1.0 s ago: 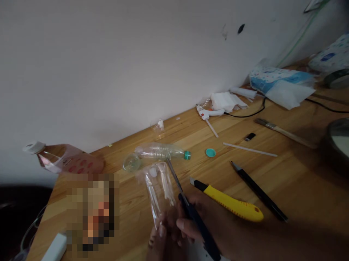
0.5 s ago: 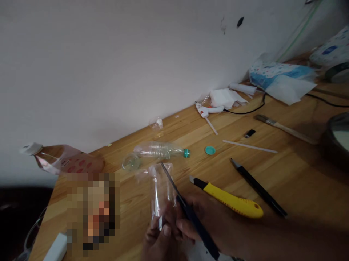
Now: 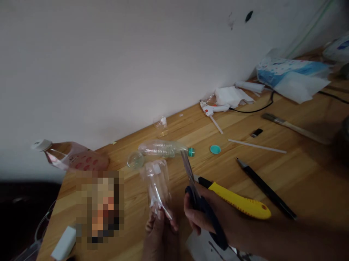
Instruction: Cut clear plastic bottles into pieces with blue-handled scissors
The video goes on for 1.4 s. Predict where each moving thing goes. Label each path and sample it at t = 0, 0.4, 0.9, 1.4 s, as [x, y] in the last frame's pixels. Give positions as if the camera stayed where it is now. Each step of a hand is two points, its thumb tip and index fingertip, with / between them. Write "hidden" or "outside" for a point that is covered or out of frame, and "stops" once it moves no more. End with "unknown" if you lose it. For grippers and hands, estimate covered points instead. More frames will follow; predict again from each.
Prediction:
large cut section of clear plastic bottle: [158, 188] [144, 193] [148, 190] [160, 190]
left hand: [163, 211]/[162, 209] [165, 217]/[166, 215] [154, 212]/[161, 209] [168, 216]/[172, 220]
right hand: [182, 216]/[187, 214] [179, 215]/[184, 208] unknown

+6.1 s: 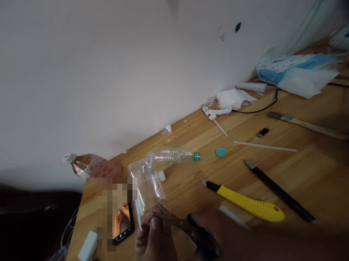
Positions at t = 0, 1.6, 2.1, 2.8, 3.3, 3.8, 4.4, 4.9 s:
blue-handled scissors: [187, 228] [189, 231] [190, 232] [190, 233] [190, 234] [190, 235] [188, 231] [189, 232]
large cut section of clear plastic bottle: [147, 190] [149, 186] [148, 187] [143, 188] [142, 189] stops
left hand: [154, 221]/[148, 219] [158, 215]/[153, 217] [159, 218]/[153, 219] [162, 219]/[153, 226] [164, 219]/[153, 228] [164, 218]/[154, 229] [162, 215]/[153, 228] [162, 218]/[154, 228]

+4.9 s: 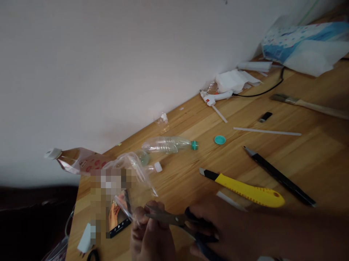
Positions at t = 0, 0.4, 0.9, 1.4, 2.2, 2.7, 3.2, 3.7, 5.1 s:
left hand: [155, 215]/[147, 223] [158, 215]/[148, 224] [159, 215]/[146, 220] [155, 215]/[146, 221] [156, 213]/[147, 221] [160, 217]/[150, 223] stops
right hand: [195, 259]/[205, 238] [194, 260]/[206, 238] [195, 259]/[204, 238] [195, 260]/[203, 237] [202, 255]/[202, 235] [202, 256]/[204, 234] [202, 250]/[205, 235] [200, 254]/[203, 236] [199, 253]/[206, 233]

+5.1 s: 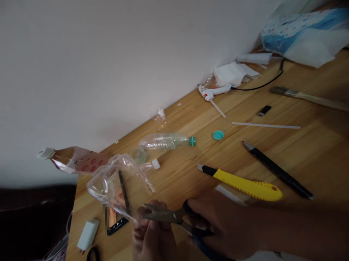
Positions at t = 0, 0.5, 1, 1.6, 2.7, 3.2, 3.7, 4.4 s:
blue-handled scissors: [182, 219] [182, 219] [183, 219] [184, 218] [201, 199] [201, 203] [202, 198] [206, 209]
large cut section of clear plastic bottle: [120, 186] [120, 185] [124, 184] [123, 185] [168, 258] [171, 259] [179, 250] [167, 239]
left hand: [158, 216]/[149, 226] [158, 215]/[149, 225] [159, 214]/[151, 226] [158, 213]/[149, 224] [170, 224]/[172, 222] [168, 259]/[159, 208] [165, 220]/[170, 206] [155, 212]/[162, 212]
right hand: [197, 248]/[203, 229] [200, 243]/[201, 229] [199, 241]/[203, 228] [200, 235]/[200, 227] [182, 215]/[188, 197] [181, 223]/[185, 209] [181, 211]/[189, 201] [218, 239]/[217, 231]

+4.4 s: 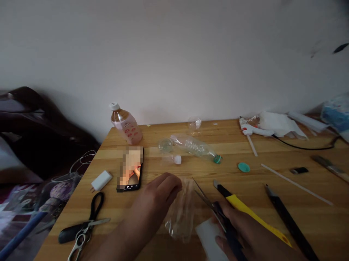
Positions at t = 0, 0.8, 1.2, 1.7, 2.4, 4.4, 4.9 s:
blue-handled scissors: [216, 212] [217, 219] [215, 225] [212, 221] [210, 219] [209, 214] [208, 214]
large cut section of clear plastic bottle: [181, 212] [180, 229] [173, 238] [178, 228] [179, 222] [177, 219] [177, 219]
right hand: [220, 240]/[222, 232] [228, 239]/[228, 239] [225, 244]/[230, 250] [217, 238]/[224, 248] [221, 238]/[225, 245] [219, 224]/[223, 230] [222, 224]/[223, 228]

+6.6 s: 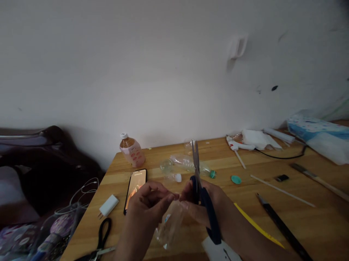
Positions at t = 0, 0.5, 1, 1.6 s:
blue-handled scissors: [200, 188] [206, 180] [215, 176] [174, 190]
large cut section of clear plastic bottle: [171, 226] [180, 217] [125, 184] [125, 169]
small clear plastic cutout: [179, 198] [185, 192] hidden hidden
left hand: [177, 192]/[165, 196] [182, 227]/[183, 194] [137, 182]/[121, 154] [133, 166]/[125, 154]
right hand: [182, 202]/[186, 198] [187, 193]/[193, 190] [204, 185]/[208, 183] [174, 205]/[178, 202]

